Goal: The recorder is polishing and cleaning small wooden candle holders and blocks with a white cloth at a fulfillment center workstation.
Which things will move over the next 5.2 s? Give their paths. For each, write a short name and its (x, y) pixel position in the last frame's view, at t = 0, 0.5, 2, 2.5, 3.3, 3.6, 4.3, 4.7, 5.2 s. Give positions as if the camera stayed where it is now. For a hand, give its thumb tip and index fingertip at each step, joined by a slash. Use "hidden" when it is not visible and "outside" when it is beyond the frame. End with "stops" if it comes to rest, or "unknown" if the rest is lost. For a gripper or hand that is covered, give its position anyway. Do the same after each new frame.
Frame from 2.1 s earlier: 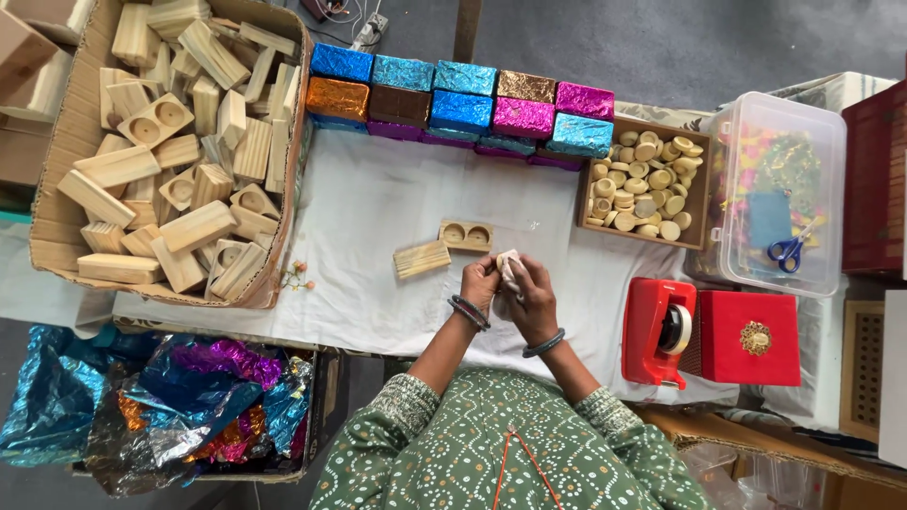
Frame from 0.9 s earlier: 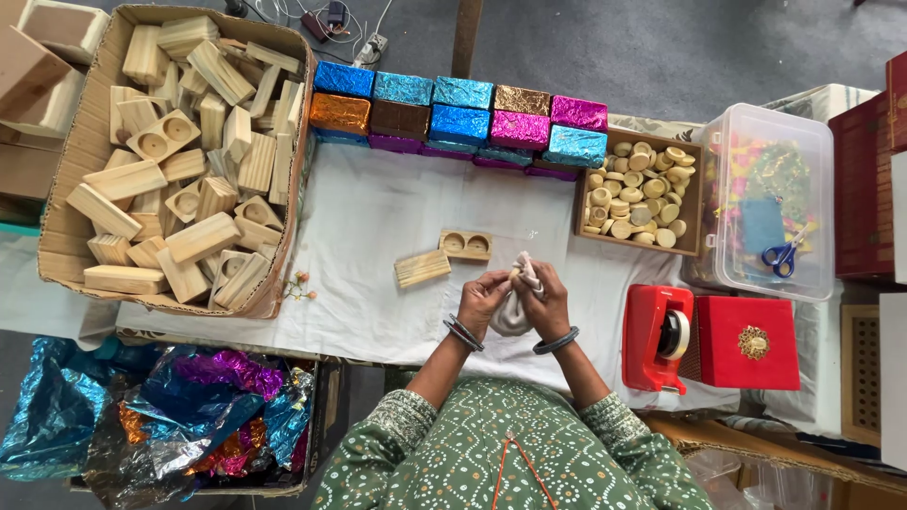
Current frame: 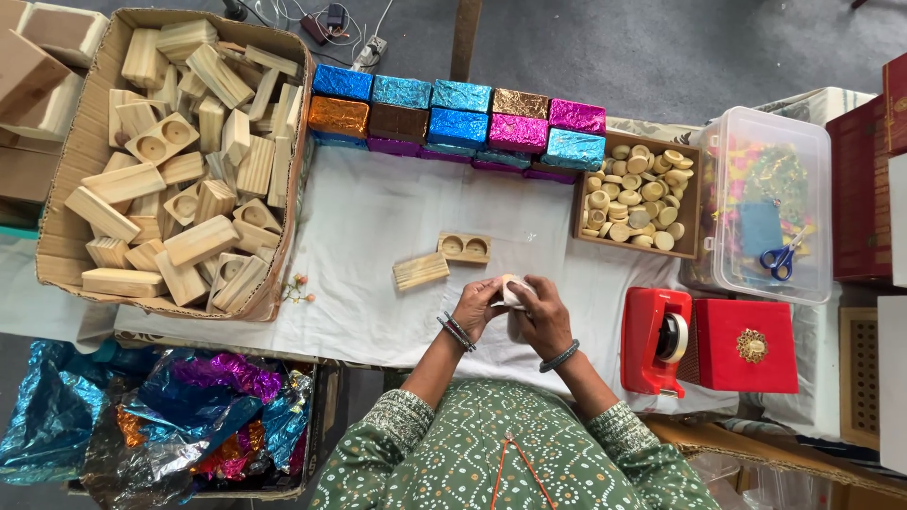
white cloth: (514, 300) (529, 316) (552, 320) (558, 315) (555, 315) (554, 319) (519, 313) (528, 291) (524, 309)
small round wooden cup: (505, 286) (506, 281) hidden (452, 255) stops
small round wooden cup: hidden hidden hidden hidden hidden (533, 258) (515, 276) (509, 282) (517, 285)
left hand: (497, 277)/(514, 276) (504, 287)/(507, 267) (459, 250)/(457, 248) (583, 238)/(587, 227) (595, 221)/(590, 215) (522, 247)/(534, 250) (510, 272)/(514, 278) (504, 272)/(509, 283) (518, 290)/(517, 289)
right hand: (519, 307)/(512, 282) (528, 293)/(518, 290) (565, 296)/(569, 279) (564, 293)/(573, 279) (562, 294)/(572, 278) (562, 293)/(573, 278) (521, 312)/(522, 288) (533, 292)/(547, 271) (518, 295)/(520, 281)

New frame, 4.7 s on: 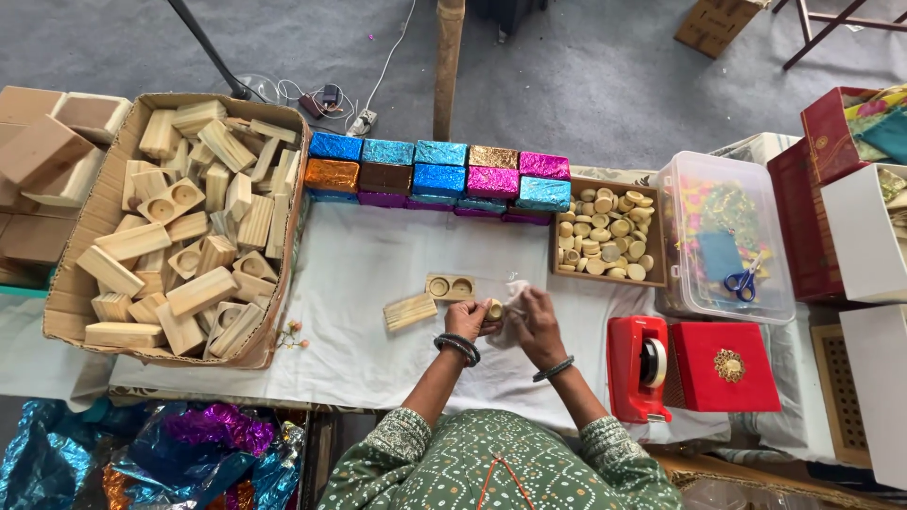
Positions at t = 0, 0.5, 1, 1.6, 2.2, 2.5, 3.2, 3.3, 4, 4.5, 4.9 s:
white cloth: (510, 312) (509, 331) (516, 339) (497, 343) (495, 321) (500, 338) (506, 324) (505, 323) (511, 325) (510, 320) (506, 317)
left hand: (488, 298)/(494, 308) (501, 311)/(500, 312) (487, 304)/(497, 310) (492, 306)/(494, 304) (491, 309)/(492, 306) (495, 315)/(496, 306) stops
right hand: (515, 312)/(526, 292) (502, 318)/(503, 304) (511, 319)/(514, 308) (497, 326)/(496, 314) (500, 318)/(493, 295) (507, 319)/(502, 303) (511, 320)/(509, 298) (509, 320)/(506, 299) (514, 323)/(511, 302) (510, 323)/(509, 304) (506, 323)/(506, 302)

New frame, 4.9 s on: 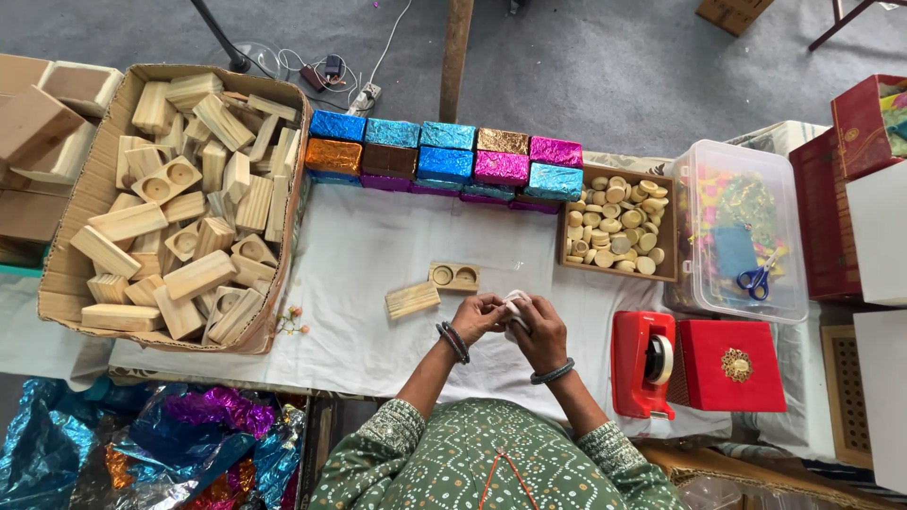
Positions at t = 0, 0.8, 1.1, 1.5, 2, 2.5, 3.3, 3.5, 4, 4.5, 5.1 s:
white cloth: (514, 313) (516, 313) (517, 311) (516, 312) (516, 313) (513, 323) (504, 341) (505, 320) (510, 330) (513, 331) (511, 315)
left hand: (506, 306)/(509, 308) (507, 306)/(512, 309) (507, 304)/(515, 303) (505, 305)/(512, 307) (505, 306)/(513, 308) (492, 303)/(504, 299) (498, 304)/(501, 290) (489, 300)/(496, 296) (500, 311)/(505, 306) (503, 317)/(507, 310) (486, 301)/(493, 307)

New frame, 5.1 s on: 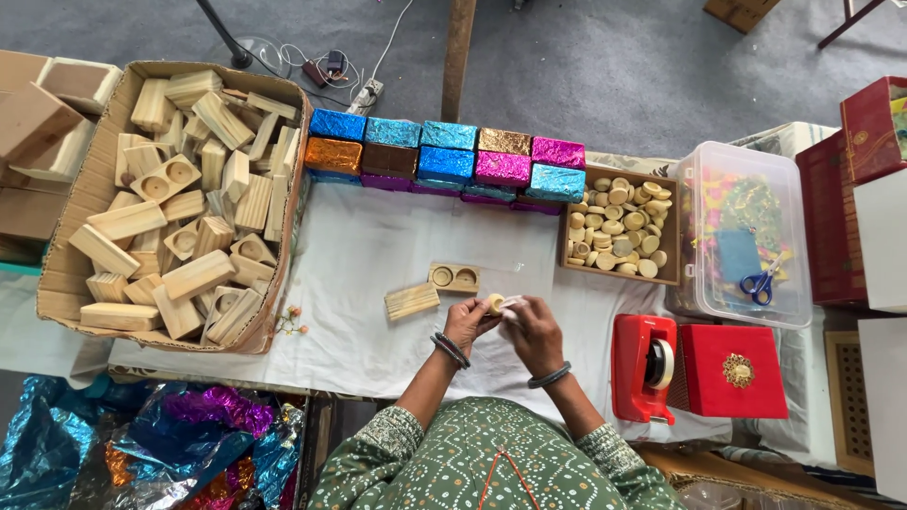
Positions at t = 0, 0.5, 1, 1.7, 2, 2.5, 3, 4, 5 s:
white cloth: (512, 315) (500, 341) (510, 318) (513, 313) (516, 317) (511, 314) (512, 316) (513, 319) (511, 324)
left hand: (487, 300)/(494, 305) (491, 301)/(495, 300) (500, 309)/(503, 308) (503, 311)/(505, 311) (502, 312)/(504, 310) (502, 311)/(503, 312) (503, 311)/(505, 311) (502, 312)/(506, 310) (481, 295)/(484, 296)

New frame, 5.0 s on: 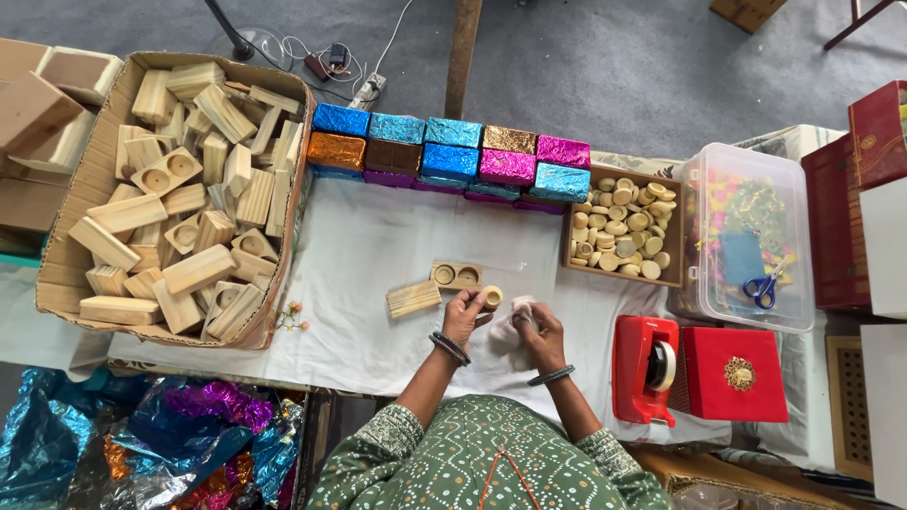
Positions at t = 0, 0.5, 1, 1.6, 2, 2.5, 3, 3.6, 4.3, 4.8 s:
white cloth: (513, 323) (516, 336) (502, 309) (498, 344) (514, 317) (507, 317) (515, 328) stops
small round wooden cup: (492, 296) (512, 313) (497, 305) (486, 301) (502, 309) (496, 311) (502, 298) (507, 304) (503, 310) (505, 312)
left hand: (483, 294)/(486, 295) (505, 308)/(509, 311) (496, 300)/(508, 295) (478, 298)/(486, 292) (498, 304)/(505, 300) (489, 302)/(505, 312) (504, 310)/(506, 285) (501, 315)/(509, 301) (503, 312)/(506, 312) (507, 316)/(506, 314)
right hand: (513, 319)/(512, 309) (519, 297)/(514, 303) (504, 322)/(502, 301) (496, 334)/(498, 318) (502, 317)/(514, 312) (497, 335)/(502, 311) (526, 314)/(517, 306) (515, 311)/(519, 315) stops

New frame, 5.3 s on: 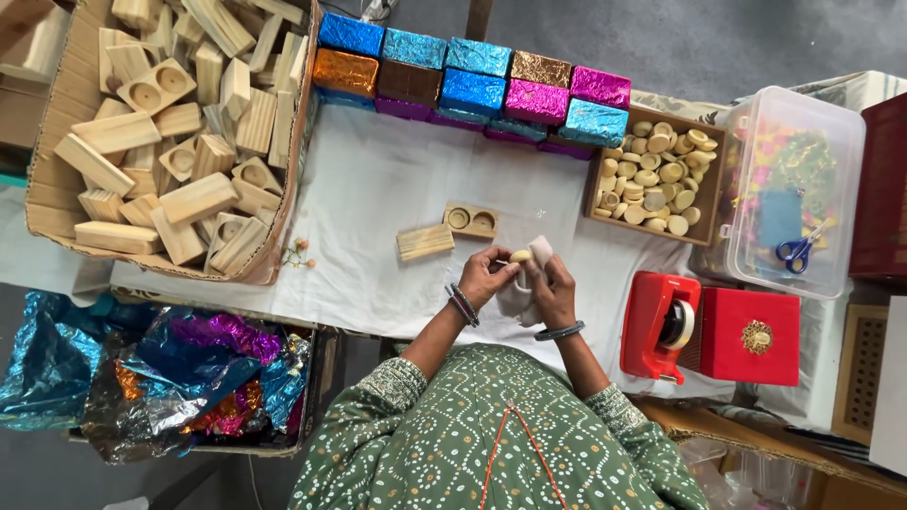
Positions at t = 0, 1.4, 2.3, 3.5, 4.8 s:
white cloth: (527, 283) (535, 295) (533, 296) (570, 277) (570, 277)
small round wooden cup: (520, 256) (475, 235) (487, 228) (487, 228) hidden
plain wooden block lid: (425, 242) (425, 242) (425, 242) (423, 247) (473, 223)
left hand: (519, 267)/(517, 260) (471, 236)/(466, 231) (470, 228)/(473, 214) (414, 259)/(417, 261) (464, 252)/(465, 215)
right hand: (528, 263)/(532, 265) (556, 272)/(565, 264) (555, 273)/(562, 264) (488, 255)/(496, 218) (496, 257)/(507, 221)

